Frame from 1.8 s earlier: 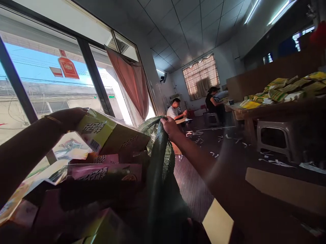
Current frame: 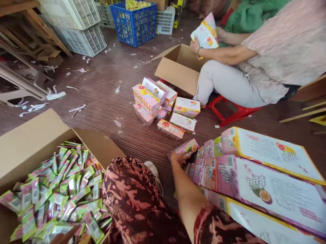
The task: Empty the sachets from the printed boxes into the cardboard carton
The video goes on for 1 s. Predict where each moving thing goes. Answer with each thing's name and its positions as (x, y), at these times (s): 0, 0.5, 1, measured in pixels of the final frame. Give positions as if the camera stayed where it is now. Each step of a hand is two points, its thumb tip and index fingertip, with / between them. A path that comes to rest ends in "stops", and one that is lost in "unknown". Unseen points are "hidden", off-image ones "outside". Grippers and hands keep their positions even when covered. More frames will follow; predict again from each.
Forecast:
pink passion fruit box: (184, 150) (151, 136) outside
right hand: (175, 150)/(185, 151) (162, 148)/(159, 139) outside

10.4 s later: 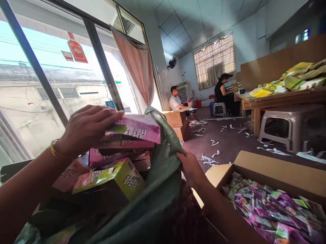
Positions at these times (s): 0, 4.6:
green woven sack: (150, 193) (198, 159)
left hand: (118, 130)/(122, 113) (274, 176)/(271, 177)
right hand: (173, 152)/(171, 150) outside

